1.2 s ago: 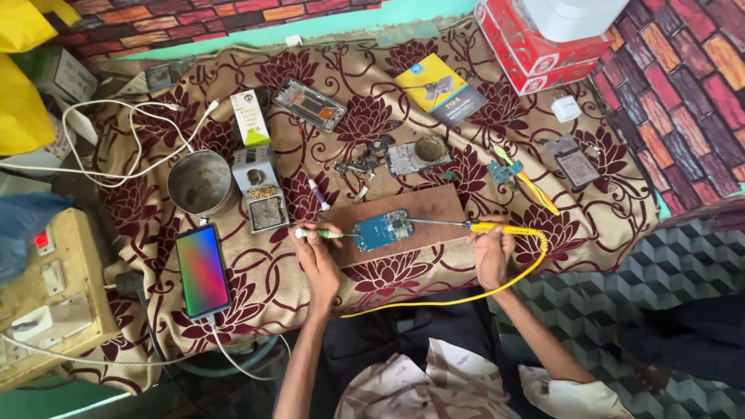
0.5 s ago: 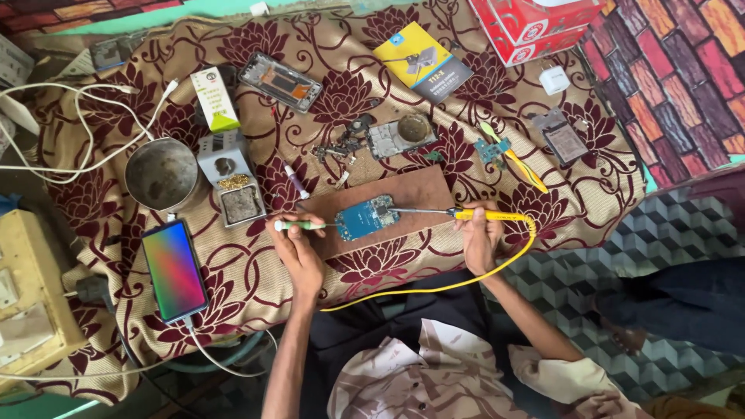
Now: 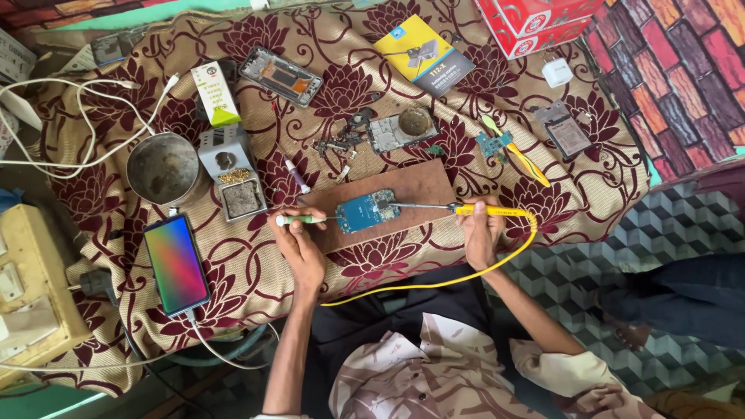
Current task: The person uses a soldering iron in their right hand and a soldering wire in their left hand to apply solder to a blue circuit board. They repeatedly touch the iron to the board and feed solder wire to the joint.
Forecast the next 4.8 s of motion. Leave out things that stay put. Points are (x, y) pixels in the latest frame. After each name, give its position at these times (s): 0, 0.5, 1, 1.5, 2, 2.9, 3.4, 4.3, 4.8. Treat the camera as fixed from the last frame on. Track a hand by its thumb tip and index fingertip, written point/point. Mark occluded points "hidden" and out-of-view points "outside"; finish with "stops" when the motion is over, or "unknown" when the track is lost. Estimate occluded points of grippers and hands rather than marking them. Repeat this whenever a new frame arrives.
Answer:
yellow soldering iron: (464, 209) (469, 206) (470, 212) (467, 217) (468, 215) (471, 220) (453, 218) (435, 233) (448, 251)
green and white screwdriver: (305, 219) (303, 217) (300, 222) (298, 224) (302, 222) (309, 220) (317, 221) stops
left hand: (292, 220)/(301, 215) (290, 218)/(300, 212) (288, 224)/(296, 218) (284, 225)/(291, 219) (290, 221)/(297, 217) (297, 219)/(304, 214) (307, 220)/(314, 216) (317, 221)/(323, 218) (311, 223)/(318, 220)
right hand: (481, 204)/(469, 204) (490, 202)/(473, 200) (493, 212)/(479, 206) (495, 219)/(475, 209) (493, 210)/(477, 210) (485, 212)/(478, 213) (457, 213)/(462, 215) (433, 225)/(449, 245) (452, 247)/(467, 266)

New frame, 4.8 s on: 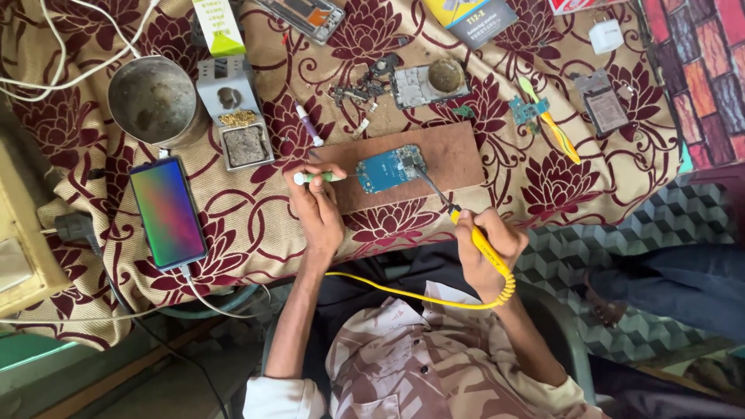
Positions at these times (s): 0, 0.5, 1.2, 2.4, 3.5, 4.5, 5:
yellow soldering iron: (459, 218) (482, 217) (502, 190) (504, 207) (493, 203) (468, 170) (460, 154)
green and white screwdriver: (324, 176) (320, 176) (321, 172) (323, 170) (326, 172) (324, 166) (296, 145)
left hand: (312, 175)/(319, 172) (309, 173)/(316, 171) (310, 170)/(316, 168) (310, 167)/(316, 163) (317, 169)/(321, 168) (314, 166)/(319, 160) (282, 170)/(305, 152)
right hand: (463, 214)/(476, 234) (483, 220)/(487, 213) (543, 192)/(509, 196) (532, 205)/(512, 201) (506, 200)/(496, 195) (470, 158)/(472, 171) (442, 144)/(451, 163)

